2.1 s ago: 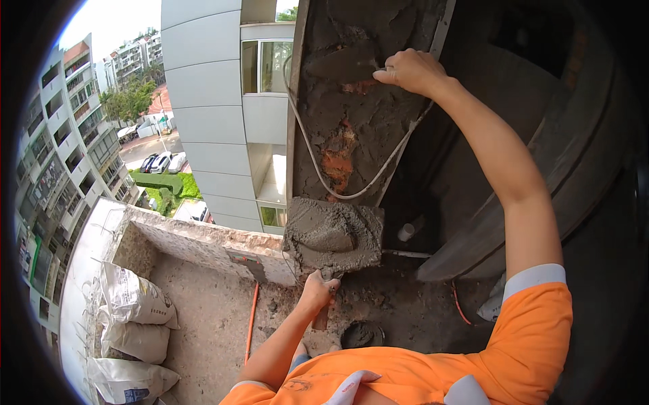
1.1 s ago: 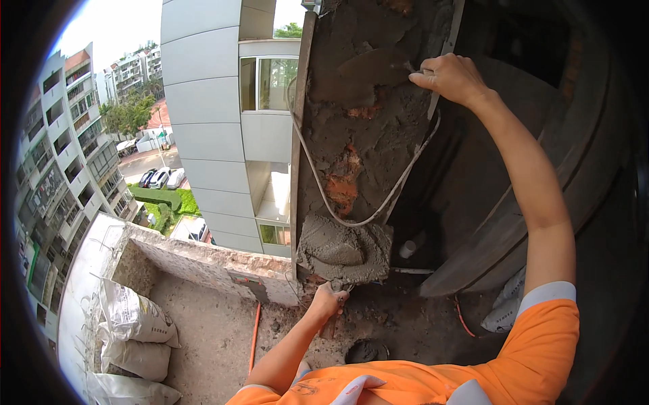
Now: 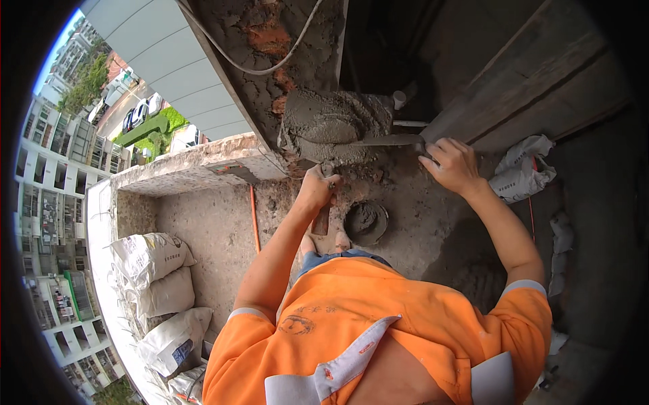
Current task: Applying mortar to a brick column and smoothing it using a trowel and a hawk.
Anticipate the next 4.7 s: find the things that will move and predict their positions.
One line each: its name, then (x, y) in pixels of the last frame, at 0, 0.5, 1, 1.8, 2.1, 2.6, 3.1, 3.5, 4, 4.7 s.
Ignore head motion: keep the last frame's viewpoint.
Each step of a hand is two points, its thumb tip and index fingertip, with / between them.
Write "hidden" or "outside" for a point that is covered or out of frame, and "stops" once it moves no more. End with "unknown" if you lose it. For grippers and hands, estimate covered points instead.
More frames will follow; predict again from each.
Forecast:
pointed steel trowel: (390, 141) (360, 149) (381, 142) (398, 81) outside hidden outside hidden (399, 16) outside
rectangular mortar hawk: (336, 128) (351, 137) (347, 132) (375, 124) (323, 118) (297, 87) (295, 91) (293, 96) (325, 114) (326, 113)
left hand: (340, 180)/(331, 180) (354, 186)/(344, 181) (342, 190)/(332, 189) (349, 176)/(342, 165) (326, 176)/(317, 176) (309, 147)/(297, 148) (306, 146)/(297, 147) (304, 152)/(296, 152) (333, 168)/(324, 169) (337, 166)/(326, 168)
right hand: (427, 154)/(433, 144) (384, 174)/(390, 165) (409, 158)/(413, 149) (432, 92)/(445, 83) outside unknown

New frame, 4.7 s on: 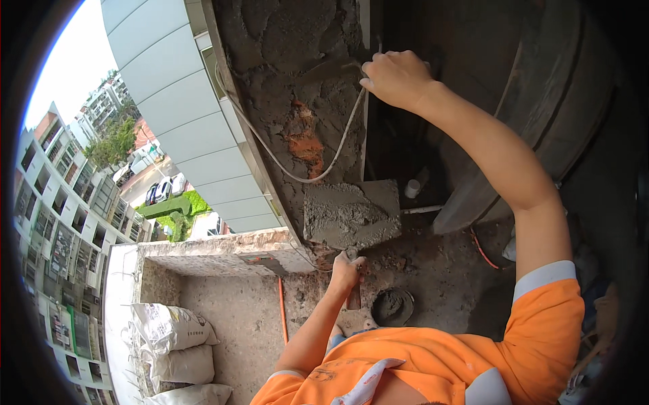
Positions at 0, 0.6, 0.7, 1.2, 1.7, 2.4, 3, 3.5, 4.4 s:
pointed steel trowel: (333, 71) (356, 5) outside outside (405, 48) (423, 250) (408, 317) (388, 309) (385, 313)
rectangular mortar hawk: (352, 214) (341, 219) (344, 217) (344, 218) (346, 225) (382, 254) (354, 325) stops
left hand: (364, 258)/(355, 260) (354, 263)/(345, 265) (356, 261)/(347, 264) (357, 262)/(348, 264) (355, 270)/(348, 270) (356, 292)/(349, 289) (339, 349)/(337, 346) (341, 339)/(338, 339) (340, 338)/(336, 338)
right hand: (367, 82)/(380, 77) (394, 21)/(402, 12) (405, 8)/outside (351, 22)/(350, 35) (400, 92)/(402, 97) (448, 263)/(448, 254) (412, 327)/(417, 329) (394, 318)/(395, 319) (385, 320)/(384, 326)

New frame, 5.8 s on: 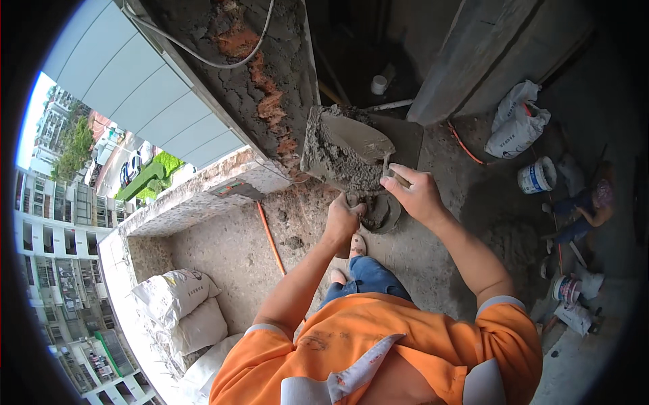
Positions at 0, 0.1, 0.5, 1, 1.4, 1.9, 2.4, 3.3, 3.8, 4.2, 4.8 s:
pointed steel trowel: (365, 140) (371, 119) (365, 102) (265, 20) outside hidden outside (332, 148) (348, 115) (364, 74) (339, 25)
rectangular mortar hawk: (360, 152) (343, 142) (332, 110) (307, 126) (275, 103) (281, 91) (277, 97) (311, 122) (320, 120) (330, 110) (340, 115)
left hand: (364, 204)/(353, 204) (356, 195)/(344, 195) (335, 181)/(324, 174) (322, 179)/(315, 178) (299, 147)/(293, 149) (308, 132)/(302, 135) (303, 137)/(296, 139) (345, 160)/(339, 163) (339, 174)/(328, 173) (340, 160)/(329, 160) (350, 170)/(339, 167)
right hand: (387, 181)/(393, 166) (392, 164)/(397, 150) (411, 119)/(413, 102) (322, 22)/outside outside unknown

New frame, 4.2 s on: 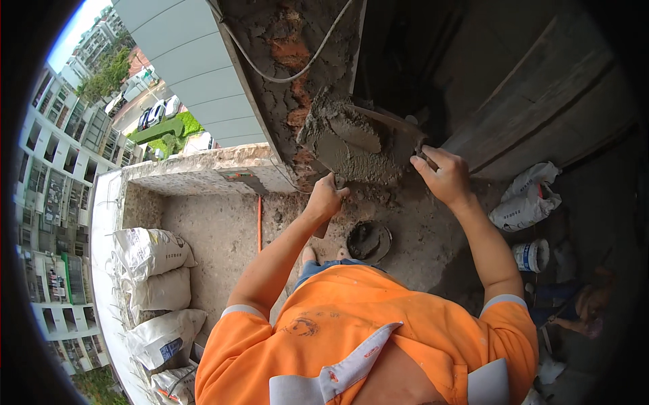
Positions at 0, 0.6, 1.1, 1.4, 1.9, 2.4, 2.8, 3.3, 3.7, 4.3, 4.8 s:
pointed steel trowel: (393, 123) (384, 74) (293, 6) outside (268, 14) outside (352, 66) (348, 9) (387, 46) (367, 61) (381, 85)
rectangular mortar hawk: (353, 142) (360, 150) (310, 102) (312, 100) (313, 101) (312, 101) (309, 127) (309, 133) (328, 134) (327, 140) (340, 137)
left hand: (346, 192)/(337, 188) (352, 204)/(343, 197) (322, 150)/(315, 150) (325, 147)/(318, 148) (326, 145)/(320, 148) (325, 146)/(317, 148) (319, 172)/(309, 173) (317, 181)/(309, 181) (333, 178)/(325, 178) (334, 184)/(325, 184) (347, 182)/(339, 184)
right hand: (413, 160)/(420, 150) (423, 92)/(433, 78) outside outside (306, 2)/outside outside (366, 95)/(372, 93) (353, 43)/(364, 42) (384, 78)/(397, 78) (393, 70)/(396, 80) (401, 109)/(407, 110)

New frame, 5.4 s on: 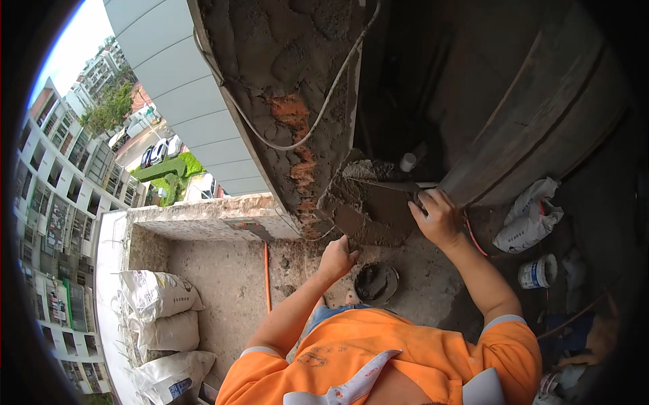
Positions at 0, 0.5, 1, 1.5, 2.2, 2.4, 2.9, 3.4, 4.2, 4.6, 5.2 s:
pointed steel trowel: (391, 185) (401, 164) (409, 21) outside (380, 207) (383, 183) (367, 183) (297, 108) (323, 129) (310, 93) (373, 174)
rectangular mortar hawk: (367, 200) (367, 175) (371, 182) (340, 185) (349, 175) (366, 195) (341, 185) (312, 177) (316, 176) (316, 178) (330, 209)
left hand: (357, 253)/(351, 242) (359, 232)/(350, 224) (365, 236)/(358, 231) (343, 235)/(334, 235) (346, 235)/(341, 228) (357, 250)/(348, 242) (324, 235)/(318, 226) (319, 220)/(311, 219) (323, 215)/(316, 215) (324, 221)/(316, 220) (327, 254)/(319, 253)
right hand: (414, 204)/(420, 196) (435, 186)/(441, 177) (452, 61)/(462, 48) outside (415, 215)/(418, 204) (412, 199)/(417, 190) (397, 196)/(399, 185) (322, 124)/(331, 121) (351, 138)/(360, 132) (337, 104)/(346, 97) (396, 186)/(394, 197)

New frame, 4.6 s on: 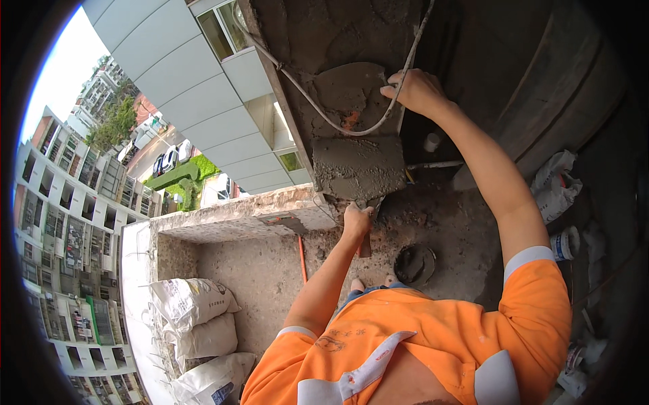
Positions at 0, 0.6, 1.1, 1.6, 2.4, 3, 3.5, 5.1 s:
pointed steel trowel: (355, 81) (421, 159) (460, 263) (424, 274) (399, 270) (401, 276) (398, 271) (431, 272)
rectangular mortar hawk: (359, 167) (379, 197) (371, 227) (371, 286) (376, 286) (393, 277) (374, 284) (410, 263)
left hand: (372, 209)/(363, 210) (380, 242)/(372, 242) (374, 263)/(369, 266) (358, 301)/(355, 300) (360, 293)/(356, 294) (376, 288)/(372, 289) (357, 292)/(354, 292) (397, 292)/(389, 290)
right hand: (385, 91)/(391, 84) (446, 169)/(442, 179) (466, 277)/(467, 285) (428, 282)/(433, 285) (398, 278)/(398, 286) (398, 292)/(403, 288) (403, 280)/(403, 282) (417, 298)/(422, 295)

